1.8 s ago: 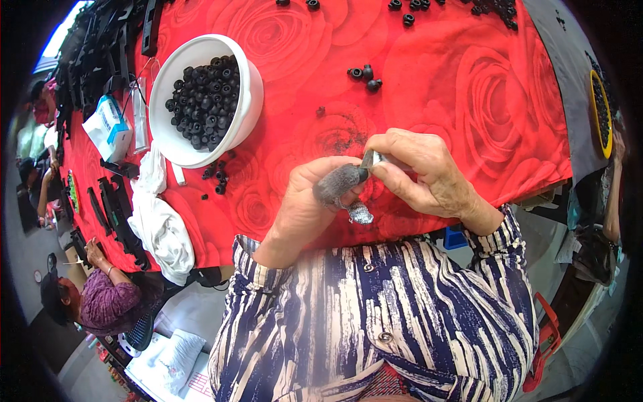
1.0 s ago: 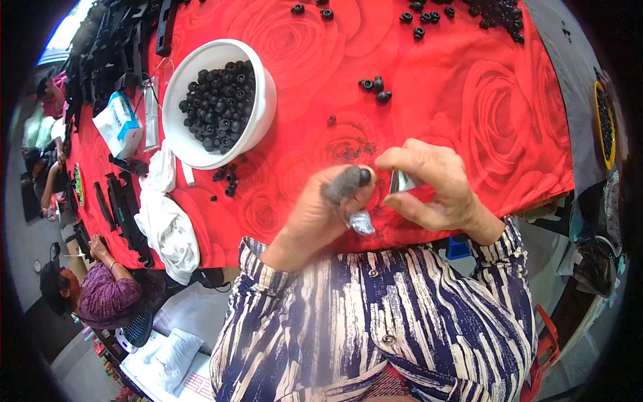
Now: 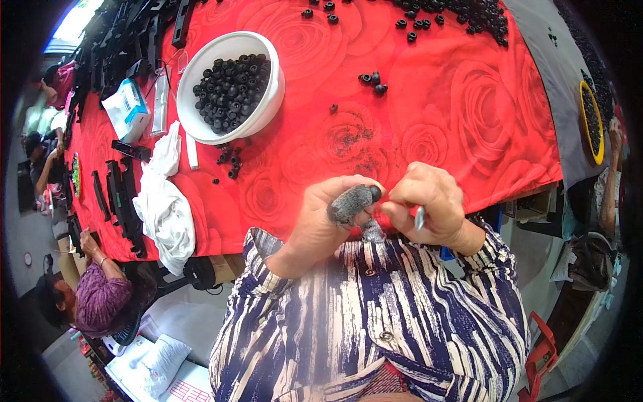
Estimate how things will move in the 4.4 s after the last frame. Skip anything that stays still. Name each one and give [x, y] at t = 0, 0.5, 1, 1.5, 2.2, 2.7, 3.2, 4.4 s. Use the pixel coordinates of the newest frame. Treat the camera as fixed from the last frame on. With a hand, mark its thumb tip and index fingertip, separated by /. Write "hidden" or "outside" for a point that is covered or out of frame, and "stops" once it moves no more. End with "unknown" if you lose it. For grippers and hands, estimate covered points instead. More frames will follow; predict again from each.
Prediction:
small metal blade: [419, 218] [412, 188] [403, 197] [407, 218] [414, 225] [394, 177] [382, 181] [388, 178]
small black plastic knob: [375, 193] [374, 194] [375, 196] [377, 192] [380, 195] [375, 192] [372, 193] [365, 179]
left hand: [356, 193]/[371, 179] [356, 189]/[370, 192] [358, 183]/[371, 184] [363, 191]/[376, 187] [367, 198]/[379, 189] [368, 201]/[377, 184] [364, 202]/[375, 183] [353, 175]/[364, 173]
right hand: [381, 202]/[393, 195] [379, 206]/[372, 178] [369, 207]/[375, 183] [372, 202]/[374, 178] [382, 209]/[385, 183] [397, 189]/[384, 166] [388, 186]/[382, 172] [390, 186]/[384, 173]

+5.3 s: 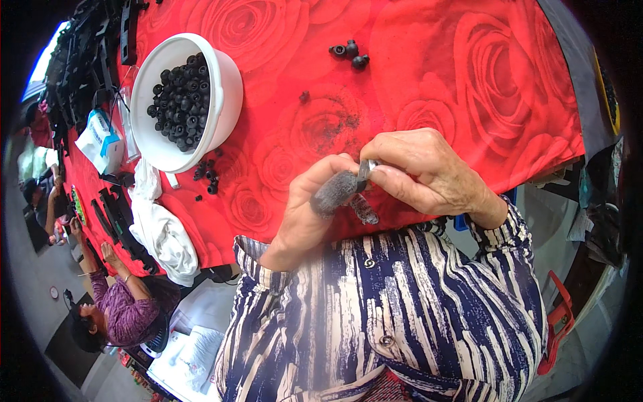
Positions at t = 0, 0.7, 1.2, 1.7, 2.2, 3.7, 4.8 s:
small metal blade: [367, 170] [368, 165] [368, 171] [379, 176] [392, 214] [396, 227] [397, 198]
small black plastic knob: [361, 184] [362, 184] [362, 186] [353, 175] [362, 187] [361, 195] [359, 204]
left hand: [347, 182]/[358, 177] [346, 183]/[360, 175] [350, 181]/[360, 179] [338, 177]/[349, 167] [349, 189]/[364, 185] [342, 196]/[361, 190] [347, 200]/[362, 202]
right hand: [375, 176]/[375, 170] [376, 173]/[376, 165] [377, 180]/[373, 168] [375, 195]/[368, 168] [355, 207]/[355, 181] [355, 215]/[357, 200] [360, 218]/[361, 200]

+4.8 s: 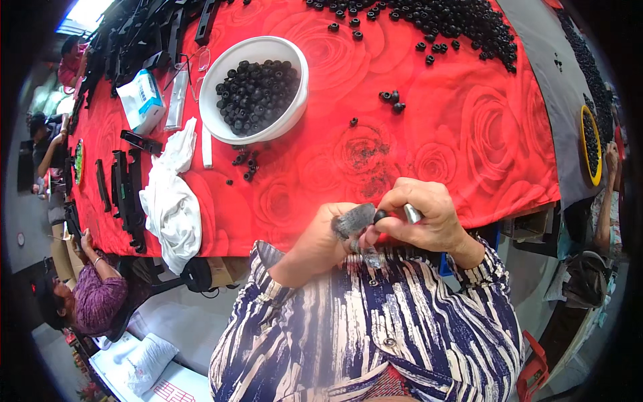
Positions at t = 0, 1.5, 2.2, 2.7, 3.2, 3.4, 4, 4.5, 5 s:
small metal blade: [412, 213] [405, 251] [399, 195] [385, 196] [385, 200] [382, 213] [391, 245] [410, 122] [412, 156]
small black plastic knob: [380, 216] [383, 213] [377, 207] [375, 208] [377, 209] [371, 199] [377, 212] hidden hidden
small black plastic knob: [399, 108] [399, 108] [399, 108] [399, 108] [399, 108] [399, 108] [399, 108] [402, 110] [383, 156]
left hand: [369, 213]/[379, 218] [370, 207]/[384, 212] [364, 210]/[377, 196] [364, 212]/[374, 196] [365, 210]/[376, 198] [361, 201]/[372, 194] [361, 212]/[374, 213] [235, 106]/[228, 88] [346, 167]/[362, 163]
right hand: [379, 227]/[384, 210] [378, 223]/[387, 204] [398, 208]/[393, 191] [388, 206]/[388, 188] [390, 208]/[386, 192] [390, 216]/[386, 198] [374, 220]/[378, 197] [410, 123]/[412, 114] [385, 165]/[384, 153]

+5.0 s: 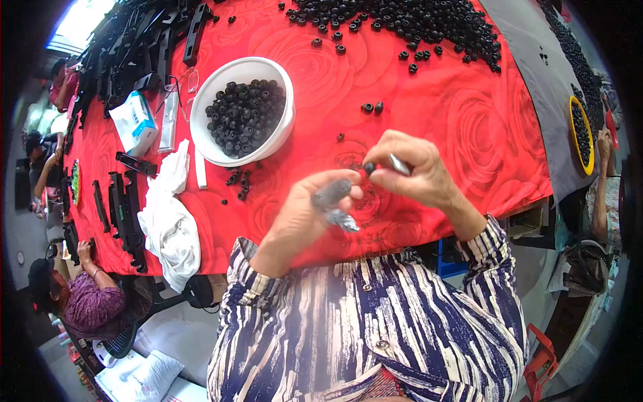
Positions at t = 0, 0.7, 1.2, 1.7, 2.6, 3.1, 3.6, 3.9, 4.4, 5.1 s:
small metal blade: [399, 165] [396, 208] [402, 227] [382, 202] [377, 199] [378, 204] [382, 195] [376, 198] [376, 205] [394, 208]
small black plastic knob: [370, 168] [369, 209] [370, 215] [370, 215] [368, 211] [371, 213] [365, 206] [369, 209] stops
left hand: [334, 180]/[350, 175] [352, 201]/[367, 201] [360, 216]/[372, 214] [362, 221]/[370, 211] [358, 219]/[368, 203] [363, 220]/[374, 207] [358, 213]/[366, 203] [362, 214]/[370, 203] [367, 216]/[375, 206] [358, 215]/[367, 210]
right hand: [373, 175]/[371, 164] [370, 217]/[361, 198] [375, 227]/[374, 192] [385, 209]/[382, 196] [381, 208]/[378, 195] [381, 211]/[377, 199] [384, 204]/[383, 191] [379, 206]/[376, 193] [383, 213]/[379, 201] [385, 227]/[381, 199]

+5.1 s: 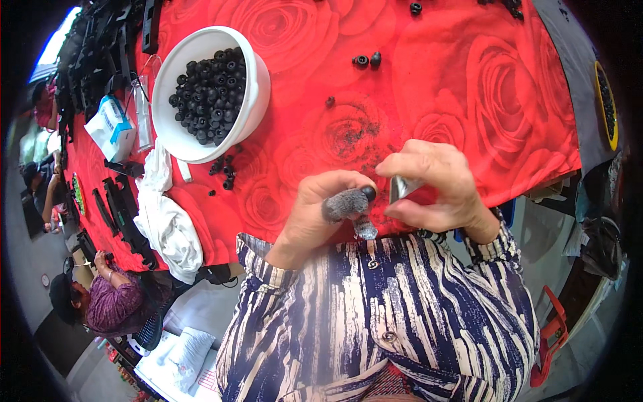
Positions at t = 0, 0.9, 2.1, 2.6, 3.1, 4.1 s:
small metal blade: [399, 188] [397, 207] [383, 199] [384, 209] [398, 219] [404, 242]
small black plastic knob: [368, 193] [365, 215] [373, 211] [379, 224] [354, 209] [373, 211]
left hand: [357, 195]/[369, 186] [355, 224]/[365, 207] [363, 215]/[372, 197] [365, 226]/[379, 213] [344, 213]/[361, 205] [361, 209]/[380, 205]
right hand: [389, 211]/[381, 179] [389, 228]/[384, 200] [387, 207]/[383, 190] [395, 216]/[383, 199] [406, 227]/[393, 211] [372, 220]/[380, 205]

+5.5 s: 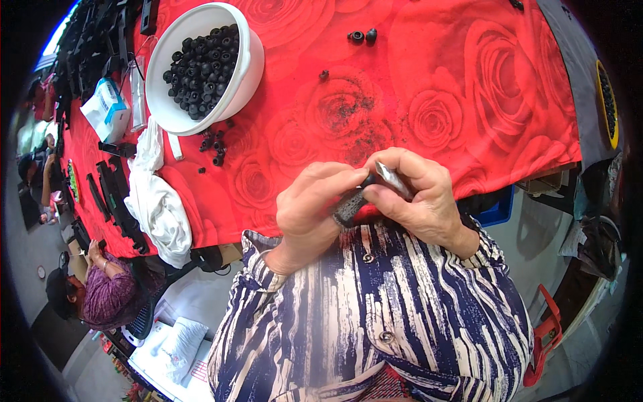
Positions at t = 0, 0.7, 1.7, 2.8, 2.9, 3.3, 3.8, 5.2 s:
small metal blade: [392, 180] [397, 174] [375, 173] [373, 189] [370, 198] [385, 244] [370, 182] [394, 193]
small black plastic knob: [369, 181] [364, 198] [363, 187] [358, 183] [356, 184] [359, 199] [361, 201] [352, 190]
left hand: [361, 199]/[358, 172] [353, 194]/[370, 196] [344, 189]/[360, 172] [339, 172]/[361, 180] [345, 177]/[364, 184] [346, 195]/[366, 199] [344, 195]/[363, 199] [339, 177]/[358, 195]
right hand: [368, 196]/[368, 172] [386, 209]/[374, 167] [384, 183]/[377, 162] [370, 192]/[360, 162] [364, 197]/[356, 169] [370, 217]/[367, 204] [379, 190]/[369, 169] [387, 213]/[380, 191]

